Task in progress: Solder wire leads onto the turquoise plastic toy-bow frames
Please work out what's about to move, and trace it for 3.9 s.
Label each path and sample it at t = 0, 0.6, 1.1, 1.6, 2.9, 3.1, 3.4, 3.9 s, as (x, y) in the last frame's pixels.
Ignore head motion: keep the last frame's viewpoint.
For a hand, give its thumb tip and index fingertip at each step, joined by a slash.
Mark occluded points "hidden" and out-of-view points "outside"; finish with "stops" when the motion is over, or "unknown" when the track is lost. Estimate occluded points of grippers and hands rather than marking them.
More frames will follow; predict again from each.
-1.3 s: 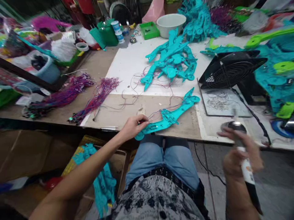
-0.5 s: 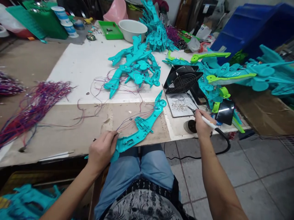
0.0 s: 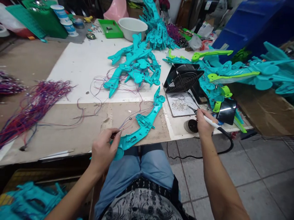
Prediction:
white soldering iron: (208, 120) (177, 166) (159, 169) (159, 169) (175, 169) (171, 168) (169, 168) (167, 171)
red and blue wire lead: (129, 119) (130, 125) (129, 126) (128, 126) (132, 128) stops
left hand: (120, 133)/(120, 133) (124, 141)/(124, 144) (124, 142)/(124, 144) (124, 142)/(124, 144) (130, 139)/(130, 141) (131, 140)/(131, 143) stops
right hand: (199, 110)/(197, 109) (162, 152)/(159, 146) (145, 157)/(138, 153) (146, 157)/(139, 152) (159, 155)/(155, 149) (157, 156)/(152, 151) (154, 156)/(150, 151) (154, 158)/(149, 153)

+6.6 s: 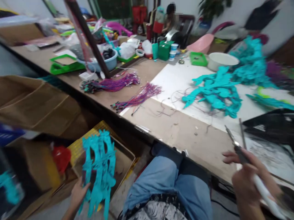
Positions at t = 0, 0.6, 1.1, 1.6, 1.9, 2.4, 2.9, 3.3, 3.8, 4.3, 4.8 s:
white soldering iron: hidden (236, 134) (233, 130) (238, 135) (240, 139) (260, 144) hidden outside (214, 165) (210, 157) (215, 218)
turquoise toy-bow frame: hidden (217, 71) (215, 73) (200, 44) outside hidden hidden hidden (210, 157) (207, 148) (214, 152)
red and blue wire lead: hidden hidden hidden hidden hidden (198, 50) outside (251, 207) (195, 167) (180, 156) (193, 180)
left hand: (91, 178)/(91, 169) (181, 94)/(181, 91) (200, 82)/(196, 78) (184, 68)/(179, 60) (197, 31)/(193, 17) outside unknown

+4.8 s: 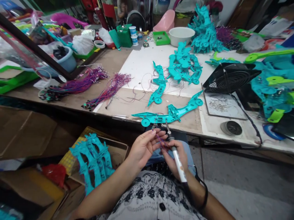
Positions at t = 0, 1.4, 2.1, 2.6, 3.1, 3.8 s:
white soldering iron: (177, 159) (217, 102) (222, 93) (205, 101) (214, 127) (187, 139)
red and blue wire lead: (160, 141) (166, 113) (173, 98) (168, 102) (166, 102) (154, 114)
left hand: (156, 132)/(159, 131) (142, 123)/(142, 123) (146, 107)/(147, 108) (148, 113)/(149, 112) (153, 115)/(154, 109) (154, 119)/(155, 119)
right hand: (164, 151)/(170, 145) (199, 103)/(202, 98) (203, 95)/(208, 90) (192, 98)/(193, 93) (196, 115)/(192, 113) (171, 127)/(169, 125)

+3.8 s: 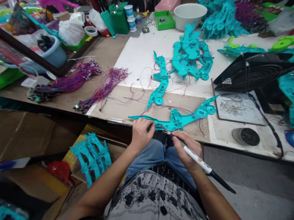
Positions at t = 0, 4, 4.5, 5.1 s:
white soldering iron: (193, 155) outside (293, 188) (210, 130)
red and blue wire lead: (154, 118) (279, 143) (199, 121) (170, 122)
left hand: (154, 124)/(155, 124) (227, 132)/(210, 133) (170, 129)/(169, 126) (157, 144)/(156, 140)
right hand: (174, 138)/(172, 135) outside (227, 147)/(270, 133) (179, 114)/(185, 108)

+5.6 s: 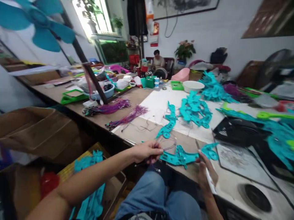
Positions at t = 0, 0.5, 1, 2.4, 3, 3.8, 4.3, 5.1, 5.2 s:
white soldering iron: (208, 174) hidden hidden hidden (190, 165) (197, 157) (213, 150) (205, 188) (206, 188)
red and blue wire lead: hidden hidden hidden (124, 118) (130, 76) (137, 69) (164, 118) (172, 158) (172, 159)
left hand: (167, 148)/(160, 151) (166, 91)/(160, 95) (170, 112)/(171, 112) (124, 118)/(120, 119) (124, 45)/(126, 46) (132, 56)/(133, 57) (144, 111)/(146, 109) (163, 149)/(166, 152) (163, 151)/(165, 154)

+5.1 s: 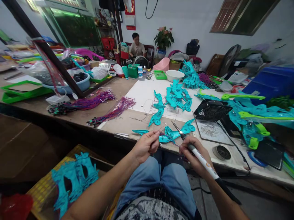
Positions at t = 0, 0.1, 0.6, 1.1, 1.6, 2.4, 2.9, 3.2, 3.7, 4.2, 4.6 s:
white soldering iron: (198, 155) (198, 155) (206, 148) (179, 135) (189, 133) (219, 134) (216, 131) (216, 136) (187, 157) (176, 143) (184, 143)
turquoise toy-bow frame: (170, 135) (170, 135) (170, 135) (169, 134) (173, 130) (172, 131) (172, 132) (172, 131) (172, 131) (171, 129) (169, 128)
red and blue wire lead: (170, 139) (170, 140) (175, 141) (161, 129) (164, 130) (164, 126) (163, 127) (163, 127) (162, 128) (161, 129) (161, 124)
left hand: (161, 132)/(163, 136) (162, 135)/(162, 137) (158, 145)/(158, 147) (152, 135)/(153, 137) (158, 135)/(158, 138) (159, 133)/(158, 135) (158, 133)/(158, 135) (158, 132)/(158, 135) (157, 136)/(157, 138) (158, 133)/(156, 136) (159, 133)/(159, 135)
right hand: (181, 147)/(183, 143) (182, 146)/(183, 143) (191, 140)/(189, 136) (176, 129)/(173, 127) (182, 124)/(179, 123) (210, 124)/(207, 124) (208, 123)/(207, 124) (205, 126)/(204, 125) (176, 149)/(173, 143) (167, 135)/(165, 132) (176, 136)/(173, 131)

